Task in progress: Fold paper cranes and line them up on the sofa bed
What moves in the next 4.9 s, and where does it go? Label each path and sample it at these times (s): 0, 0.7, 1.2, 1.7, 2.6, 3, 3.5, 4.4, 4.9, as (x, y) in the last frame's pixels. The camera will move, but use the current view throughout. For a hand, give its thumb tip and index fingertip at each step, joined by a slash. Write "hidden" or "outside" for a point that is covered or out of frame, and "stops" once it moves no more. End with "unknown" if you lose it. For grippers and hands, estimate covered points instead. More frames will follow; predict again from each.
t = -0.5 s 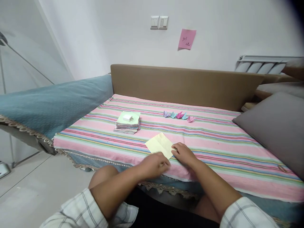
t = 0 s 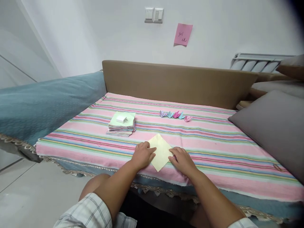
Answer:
yellow origami paper: (160, 152) (158, 152) (158, 152) (159, 152) (159, 151) (159, 147) (160, 144) (158, 147) (157, 147)
left hand: (154, 154)/(156, 149) (147, 164)/(148, 146) (149, 163)/(150, 144) (149, 163)/(152, 145) (150, 160)/(151, 147) (146, 152)/(150, 147) (149, 146)/(150, 146) (152, 143)/(151, 145) (151, 145)/(150, 144)
right hand: (170, 156)/(168, 150) (174, 159)/(168, 149) (174, 159)/(167, 149) (174, 160)/(167, 149) (169, 163)/(167, 149) (171, 152)/(167, 149) (173, 147)/(171, 145) (171, 146)/(171, 139) (159, 153)/(158, 148)

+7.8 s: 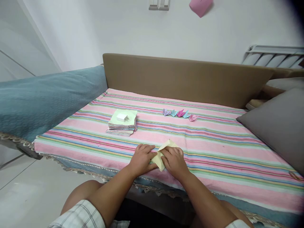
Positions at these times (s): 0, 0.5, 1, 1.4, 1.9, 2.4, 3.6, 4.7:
yellow origami paper: (161, 154) (160, 154) (161, 150) (161, 148) (161, 148) (162, 148) (165, 147) (162, 148)
left hand: (158, 167)/(158, 156) (157, 173)/(155, 158) (156, 158)/(158, 149) (157, 159)/(159, 151) (157, 160)/(158, 155) (157, 160)/(159, 152) (158, 162)/(160, 150) (158, 163)/(160, 150)
right hand: (163, 156)/(160, 151) (162, 157)/(159, 155) (163, 150)/(160, 146) (163, 148)/(161, 145) (162, 147)/(161, 148) (161, 149)/(162, 149) (171, 142)/(175, 135) (166, 147)/(164, 144)

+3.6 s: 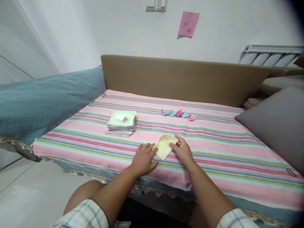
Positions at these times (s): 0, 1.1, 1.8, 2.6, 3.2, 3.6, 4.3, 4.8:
left hand: (157, 163)/(159, 150) (157, 163)/(159, 150) (157, 163)/(159, 150) (157, 163)/(159, 150) (157, 163)/(159, 150) (156, 162)/(162, 153) (156, 162)/(163, 154) (156, 162)/(161, 157)
right hand: (170, 142)/(174, 135) (165, 147)/(163, 144) (170, 154)/(163, 146) (166, 152)/(163, 147) (166, 152)/(165, 151) (166, 152)/(165, 151) (172, 146)/(165, 141) (164, 147)/(159, 137)

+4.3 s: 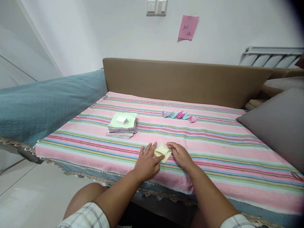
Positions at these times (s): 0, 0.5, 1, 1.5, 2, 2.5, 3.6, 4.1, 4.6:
right hand: (173, 148)/(166, 143) (165, 149)/(160, 139) (165, 154)/(160, 140) (165, 155)/(161, 139) (165, 155)/(161, 141) (165, 164)/(164, 147) (167, 161)/(166, 153) (168, 156)/(165, 152) (165, 153)/(159, 148)

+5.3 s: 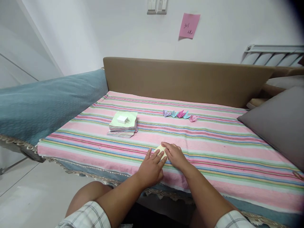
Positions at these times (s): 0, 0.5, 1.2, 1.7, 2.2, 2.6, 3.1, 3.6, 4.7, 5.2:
left hand: (162, 171)/(168, 158) (165, 183)/(172, 170) (159, 159)/(162, 150) (161, 161)/(162, 153) (160, 164)/(160, 151) (159, 162)/(165, 149) (158, 165)/(166, 156) (157, 170)/(166, 159) (156, 159)/(160, 149) (161, 162)/(165, 153)
right hand: (166, 149)/(161, 143) (165, 151)/(159, 148) (164, 152)/(160, 145) (164, 153)/(162, 144) (162, 155)/(162, 144) (161, 157)/(162, 143) (161, 158)/(163, 143) (161, 159)/(161, 142) (162, 159)/(161, 143) (165, 162)/(165, 143)

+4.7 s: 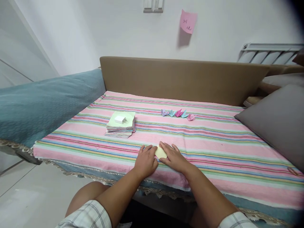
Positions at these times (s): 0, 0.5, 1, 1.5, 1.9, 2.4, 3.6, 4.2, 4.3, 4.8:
left hand: (154, 159)/(158, 149) (159, 161)/(163, 153) (159, 161)/(164, 153) (159, 161)/(163, 153) (159, 161)/(163, 153) (159, 161)/(162, 153) (158, 164)/(158, 150) (150, 157)/(155, 151) (152, 158)/(156, 148) (154, 159)/(159, 154)
right hand: (160, 159)/(158, 143) (163, 162)/(163, 142) (171, 163)/(169, 147) (168, 156)/(166, 148) (168, 156)/(165, 151) (169, 155)/(165, 152) (162, 158)/(161, 148) stops

